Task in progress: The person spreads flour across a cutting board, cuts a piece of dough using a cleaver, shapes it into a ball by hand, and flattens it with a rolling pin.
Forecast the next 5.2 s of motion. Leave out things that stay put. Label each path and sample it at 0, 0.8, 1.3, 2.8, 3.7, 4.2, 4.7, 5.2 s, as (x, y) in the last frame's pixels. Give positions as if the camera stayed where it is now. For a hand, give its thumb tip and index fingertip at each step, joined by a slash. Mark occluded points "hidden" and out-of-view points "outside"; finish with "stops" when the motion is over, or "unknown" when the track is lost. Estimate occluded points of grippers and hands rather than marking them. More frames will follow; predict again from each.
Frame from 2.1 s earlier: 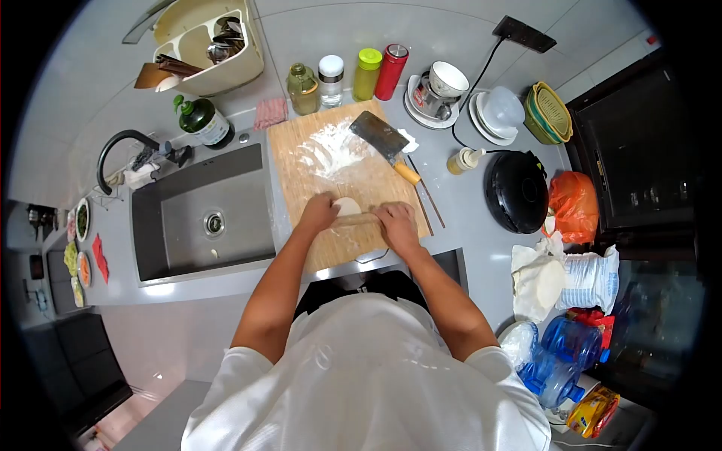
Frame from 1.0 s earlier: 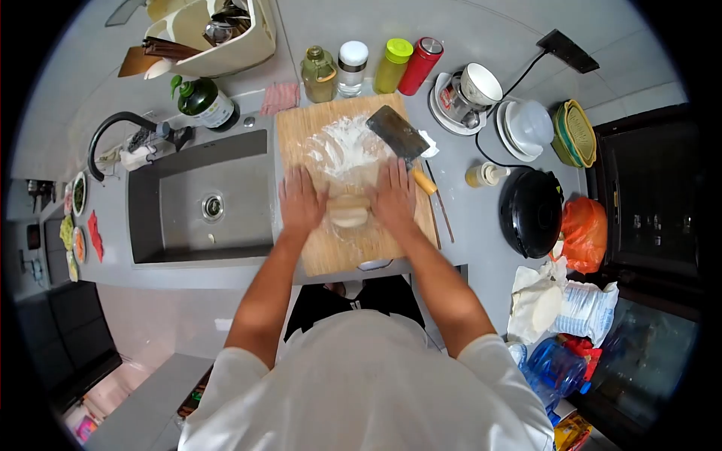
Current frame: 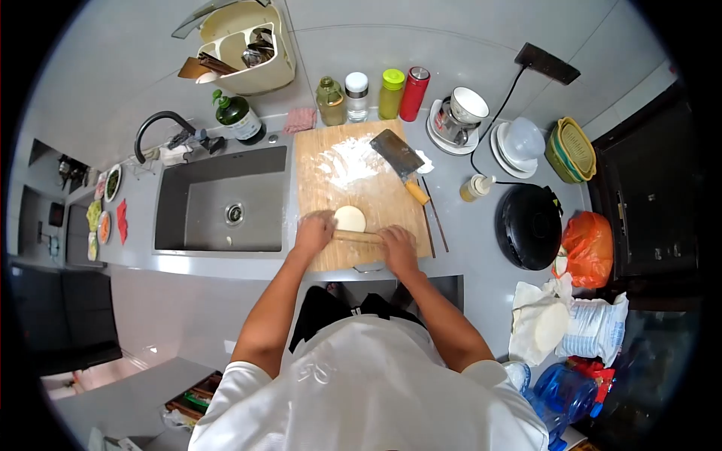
wooden rolling pin: (358, 237) (340, 229) (342, 227) (394, 183) (382, 190) (351, 208) stops
left hand: (335, 222)/(331, 215) (317, 222)/(310, 205) (322, 224)/(309, 201) (364, 178)/(357, 163) (355, 242)/(351, 213) (319, 215)/(312, 197) (329, 195)/(314, 176) (332, 193)/(321, 174)
right hand: (382, 244)/(380, 233) (368, 246)/(370, 229) (361, 239)/(377, 215) (392, 217)/(404, 208) (388, 222)/(399, 211) (376, 236)/(381, 221) (368, 196)/(381, 177) (365, 198)/(382, 177)

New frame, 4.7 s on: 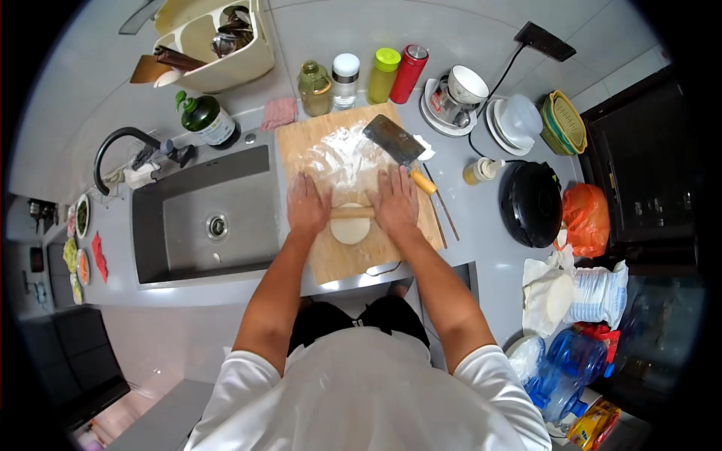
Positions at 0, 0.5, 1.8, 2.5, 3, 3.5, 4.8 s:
wooden rolling pin: (352, 212) (354, 211) (347, 207) (346, 236) (348, 225) (356, 247) (348, 238)
left hand: (328, 197)/(307, 177) (331, 194)/(315, 174) (323, 195)/(305, 174) (326, 243)/(308, 216) (326, 228)/(310, 204) (348, 209)/(340, 197) (321, 246)/(302, 220)
right hand: (373, 194)/(384, 170) (370, 196)/(386, 170) (368, 192)/(384, 168) (367, 255)/(381, 222) (368, 233)/(380, 205) (384, 251)/(379, 240) (380, 247)/(384, 226)

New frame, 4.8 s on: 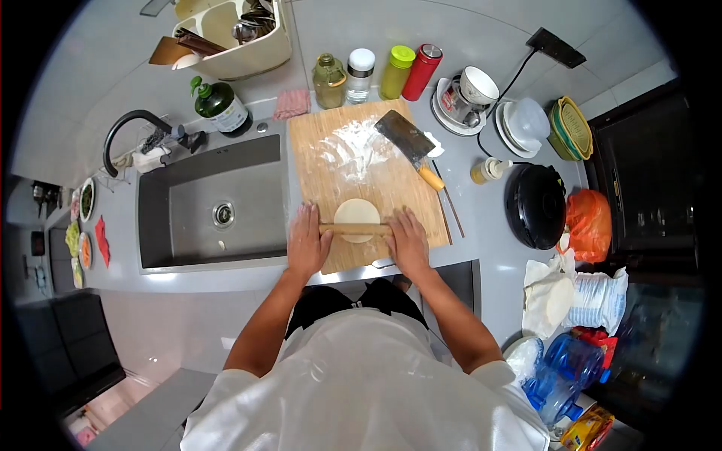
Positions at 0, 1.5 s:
wooden rolling pin: (357, 229) (353, 198)
left hand: (329, 235)/(312, 209) (333, 185)/(313, 164)
right hand: (387, 240)/(393, 218) (370, 185)/(389, 161)

